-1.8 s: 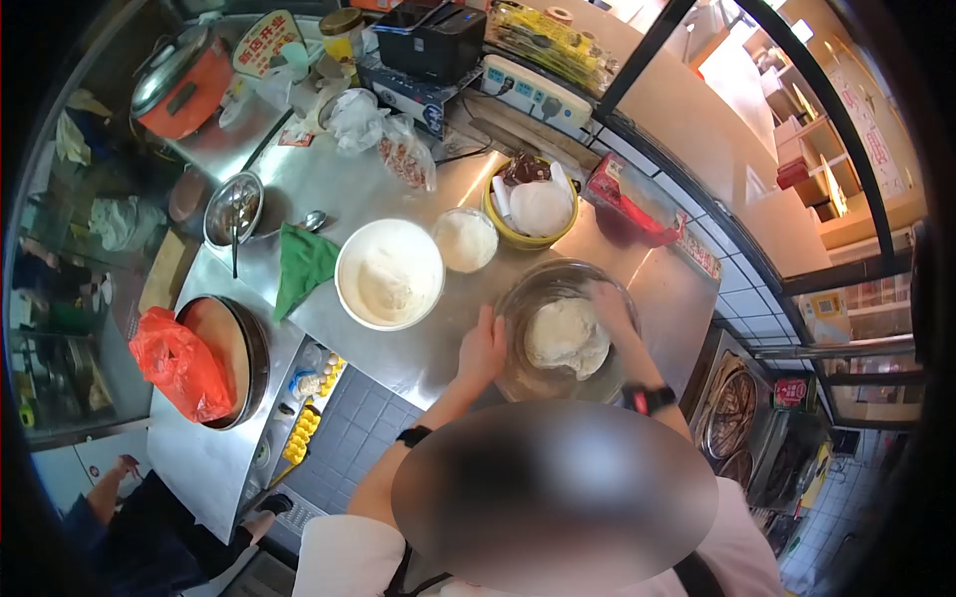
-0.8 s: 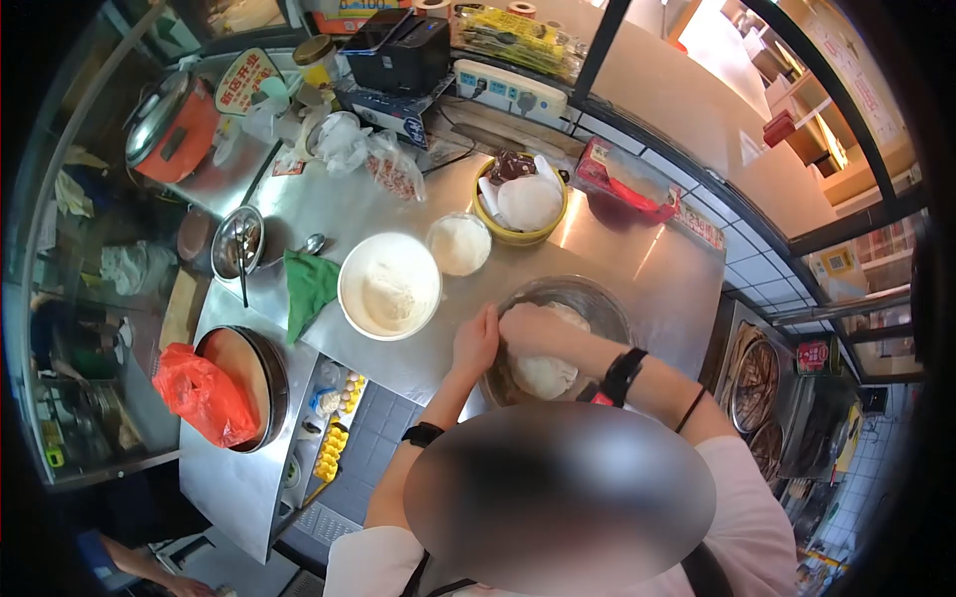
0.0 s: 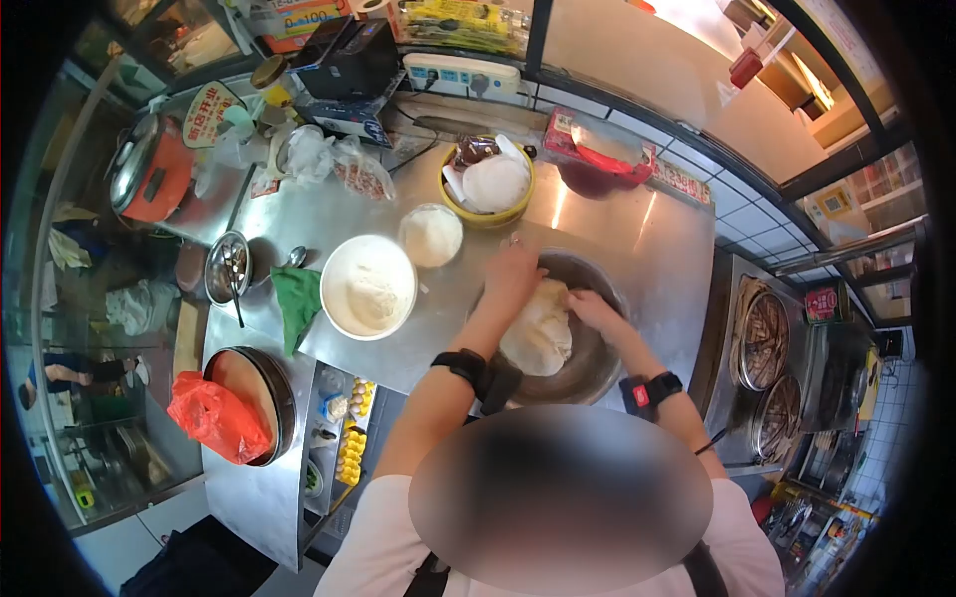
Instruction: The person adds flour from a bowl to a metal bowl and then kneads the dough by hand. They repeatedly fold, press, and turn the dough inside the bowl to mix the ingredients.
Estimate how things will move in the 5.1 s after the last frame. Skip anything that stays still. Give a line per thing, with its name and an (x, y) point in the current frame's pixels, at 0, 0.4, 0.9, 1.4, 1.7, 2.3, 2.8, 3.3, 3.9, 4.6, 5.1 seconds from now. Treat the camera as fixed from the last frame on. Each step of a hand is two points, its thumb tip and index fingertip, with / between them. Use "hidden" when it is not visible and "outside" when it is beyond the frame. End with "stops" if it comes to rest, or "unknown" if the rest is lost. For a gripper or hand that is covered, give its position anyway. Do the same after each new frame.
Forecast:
large metal mixing bowl: (550, 328) (531, 321) (527, 311) (535, 315) (527, 304) (532, 299) (535, 279) (533, 310) (552, 319) (564, 310) (563, 307)
lump of pale dough: (536, 327) (519, 323) (515, 316) (521, 328) (511, 310) (519, 328) (526, 275) (526, 304) (535, 335) (560, 310) (548, 334)
left hand: (537, 268)/(526, 241) (467, 343)/(448, 317) (456, 287)/(446, 277) (472, 291)/(461, 271) (464, 314)/(448, 294) (464, 286)/(453, 279) (472, 280)/(460, 267) (462, 316)/(452, 303) (477, 293)/(484, 297) (496, 304)/(489, 293) (485, 293)/(482, 289)
right hand: (562, 292)/(561, 302) (521, 318)/(522, 303) (498, 283)/(506, 276) (518, 335)/(522, 325) (515, 297)/(519, 295) (513, 324)/(526, 321) (534, 281)/(539, 262) (532, 260)/(530, 265) (513, 332)/(514, 321) (568, 265)/(566, 253) (523, 323)/(535, 323)

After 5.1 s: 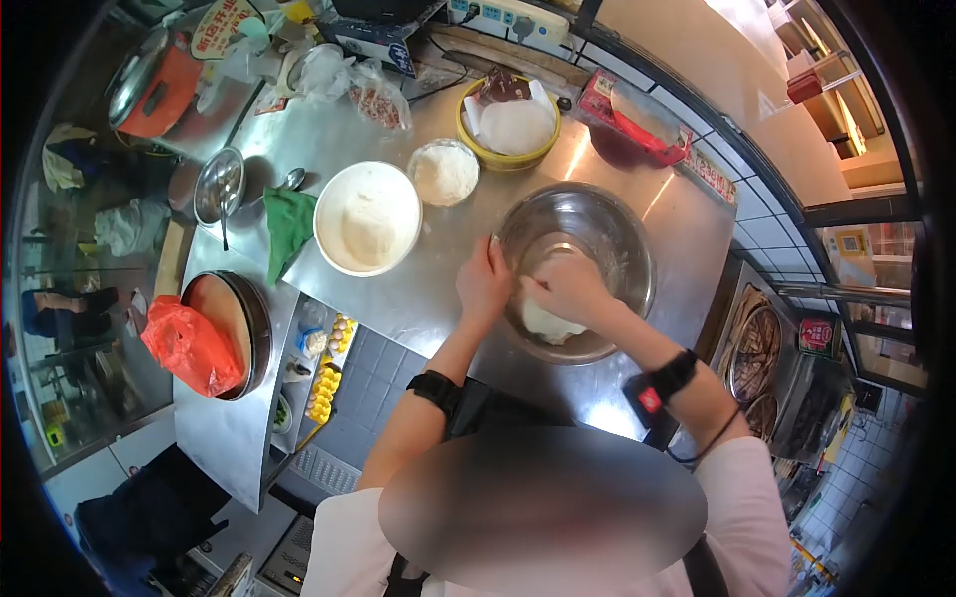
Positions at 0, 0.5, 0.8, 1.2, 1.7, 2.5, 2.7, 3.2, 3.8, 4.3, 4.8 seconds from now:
large metal mixing bowl: (575, 275) (575, 273) (554, 244) (565, 277) (583, 307) (578, 297) (585, 311) (584, 312) (580, 300) (572, 301) (568, 255)
lump of pale dough: (556, 300) (573, 280) (551, 247) (542, 294) (566, 331) (563, 323) (570, 338) (565, 316) (556, 306) (559, 324) (548, 255)
left hand: (495, 244)/(492, 239) (500, 242)/(496, 237) (481, 253)/(467, 237) (486, 261)/(474, 240) (521, 261)/(517, 243) (510, 267)/(501, 254) (520, 273)/(512, 260) (516, 302)/(504, 287) (511, 260)/(502, 244) (527, 232)/(524, 223) (513, 214)/(503, 197)
right hand: (532, 284)/(543, 285) (545, 296)/(537, 269) (529, 211)/(545, 198) (516, 229)/(523, 241) (565, 310)/(573, 309) (542, 289)/(559, 314) (561, 331)/(576, 341) (564, 273)/(570, 273) (534, 248)/(530, 261) (562, 311)/(562, 292) (548, 213)/(553, 211)

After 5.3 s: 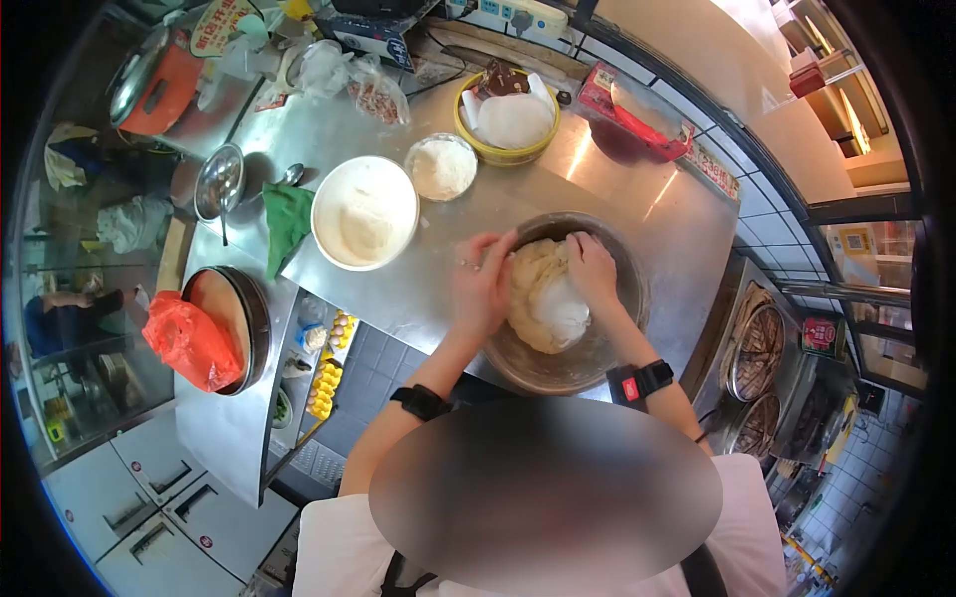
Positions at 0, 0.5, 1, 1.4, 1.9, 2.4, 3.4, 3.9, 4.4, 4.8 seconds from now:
left hand: (507, 257)/(504, 233) (573, 299)/(591, 287) (581, 286)/(588, 281) (593, 316)/(595, 298) (613, 318)/(602, 282) (608, 266)/(591, 243) (614, 331)/(611, 325) (617, 345)/(622, 325) (607, 271)/(600, 293) (609, 277)/(612, 255)
right hand: (576, 238)/(575, 238) (576, 249)/(564, 277) (589, 296)/(574, 282) (600, 289)/(583, 317) (621, 283)/(598, 275) (594, 334)/(594, 299) (632, 295)/(572, 303) (629, 279)/(566, 288) (628, 293)/(578, 287) (619, 294)/(594, 271)

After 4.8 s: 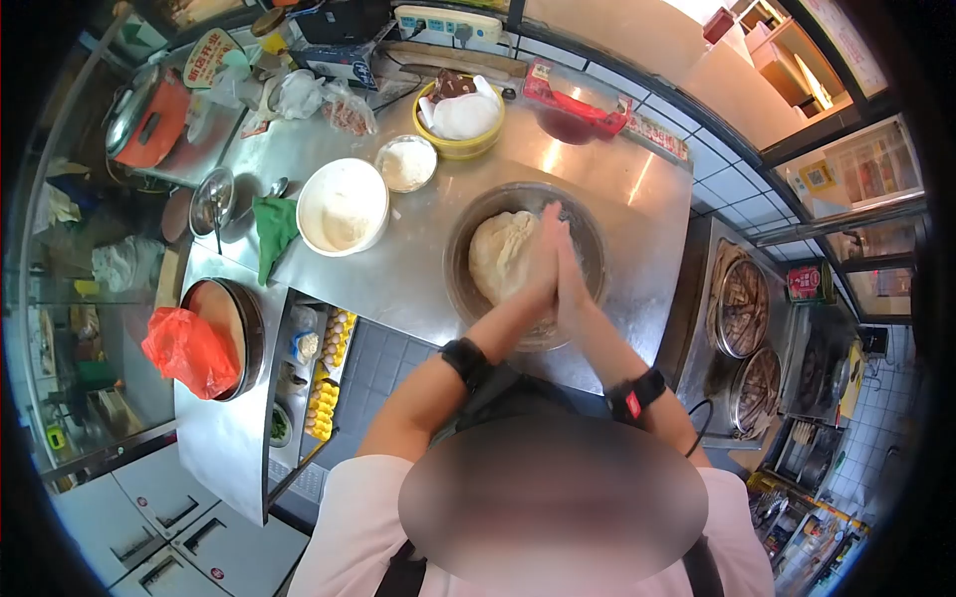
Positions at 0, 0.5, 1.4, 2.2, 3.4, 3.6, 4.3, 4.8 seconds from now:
large metal mixing bowl: (526, 267) (526, 267) (526, 267) (526, 267) (521, 244) (533, 250) stops
left hand: (556, 221)/(560, 208) (538, 236)/(529, 242) (554, 254)/(542, 271) (563, 249)/(553, 257) (461, 202)/(455, 196) (471, 205)/(465, 198) (539, 240)/(549, 225) (479, 220)/(474, 197)
right hand: (564, 229)/(546, 224) (518, 281)/(523, 240) (547, 270)/(532, 249) (554, 255)/(528, 239) (509, 203)/(517, 212) (519, 238)/(532, 247) (519, 236)/(517, 229) (546, 240)/(545, 223)

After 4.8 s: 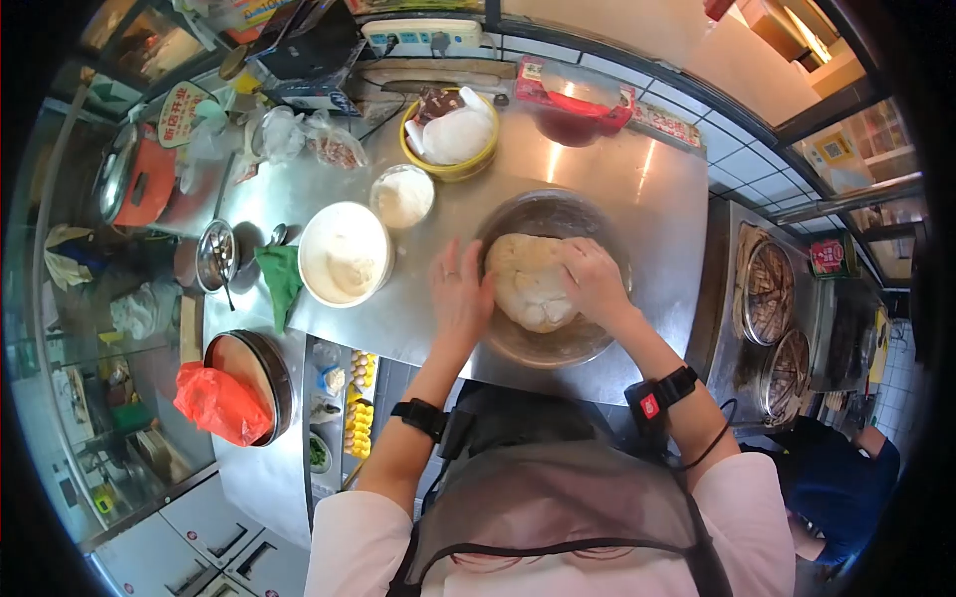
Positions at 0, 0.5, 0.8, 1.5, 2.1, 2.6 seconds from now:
large metal mixing bowl: (548, 279) (534, 271) (561, 299) (562, 286) (548, 294) (558, 287)
lump of pale dough: (533, 281) (523, 276) (546, 318) (551, 283) (562, 326) (561, 289)
left hand: (484, 262)/(475, 241) (467, 237)/(457, 209) (509, 246)/(512, 216) (491, 298)/(475, 273) (474, 256)/(477, 235) (482, 262)/(479, 238)
right hand: (559, 271)/(556, 253) (489, 218)/(509, 230) (550, 302)/(569, 308) (553, 239)/(559, 239) (551, 356)/(563, 348) (547, 306)/(531, 293)

